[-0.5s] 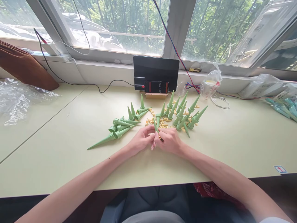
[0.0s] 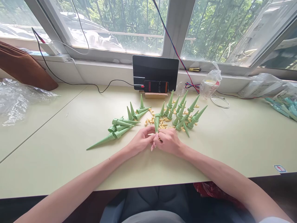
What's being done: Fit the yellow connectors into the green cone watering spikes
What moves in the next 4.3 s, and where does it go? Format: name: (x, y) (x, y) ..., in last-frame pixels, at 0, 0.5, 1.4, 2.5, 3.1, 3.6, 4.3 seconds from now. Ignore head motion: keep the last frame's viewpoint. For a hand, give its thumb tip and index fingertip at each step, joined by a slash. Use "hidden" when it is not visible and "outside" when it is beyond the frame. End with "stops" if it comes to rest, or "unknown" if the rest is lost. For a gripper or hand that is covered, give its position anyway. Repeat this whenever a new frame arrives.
green cone watering spike: (156, 128) (156, 128) (156, 128) (142, 129) (144, 134) stops
left hand: (160, 135)/(162, 133) (161, 136)/(162, 134) (161, 134)/(164, 133) (145, 127)/(145, 123) (149, 126)/(149, 132) (149, 124)/(148, 134) (148, 123)/(151, 127)
right hand: (157, 134)/(161, 142) (158, 133)/(161, 142) (155, 134)/(161, 142) (158, 127)/(163, 133) (156, 129)/(164, 136) (156, 129)/(164, 136) (155, 128)/(154, 129)

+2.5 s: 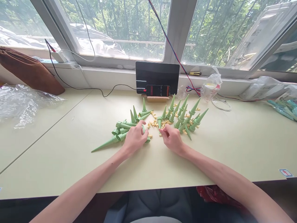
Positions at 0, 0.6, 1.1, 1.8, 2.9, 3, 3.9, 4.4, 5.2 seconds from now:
green cone watering spike: (145, 132) (146, 136) (147, 138) (146, 136) (145, 134) (145, 134) (147, 133) (148, 131) (149, 130)
left hand: (147, 129)/(147, 126) (152, 129)/(152, 135) (151, 127)/(151, 137) (151, 125)/(154, 130) (150, 126)/(151, 125) (150, 127)/(150, 127) (154, 133)/(151, 133) (154, 135)/(154, 126) (154, 133)/(155, 126)
right hand: (161, 130)/(165, 135) (158, 131)/(166, 139) (158, 131)/(166, 139) (157, 131)/(157, 132) (156, 132)/(155, 128) (156, 132)/(155, 128) (158, 131)/(158, 128) (159, 129)/(159, 128) (158, 132)/(156, 132)

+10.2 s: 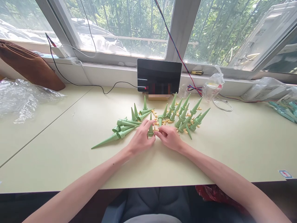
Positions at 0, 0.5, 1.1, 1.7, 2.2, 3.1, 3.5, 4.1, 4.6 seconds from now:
right hand: (156, 132)/(160, 136) (156, 132)/(165, 139) (155, 133)/(165, 141) (155, 132)/(161, 138) (155, 132)/(163, 140) (156, 131)/(162, 138) (156, 132)/(158, 136) (157, 130)/(166, 138) (155, 132)/(162, 139)

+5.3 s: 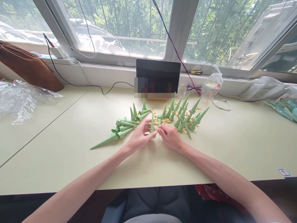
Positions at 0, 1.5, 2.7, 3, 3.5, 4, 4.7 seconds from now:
green cone watering spike: (152, 127) (157, 135) (160, 134) (159, 139) (159, 143) (157, 139) (156, 139)
left hand: (159, 132)/(156, 122) (165, 140)/(164, 139) (160, 129)/(160, 131) (162, 131)/(162, 136) (164, 139)/(162, 135) (160, 141)/(163, 132) (163, 138)/(162, 131)
right hand: (158, 129)/(160, 135) (162, 129)/(158, 127) (169, 124)/(166, 125) (166, 127)/(163, 127) (164, 129)/(160, 129) stops

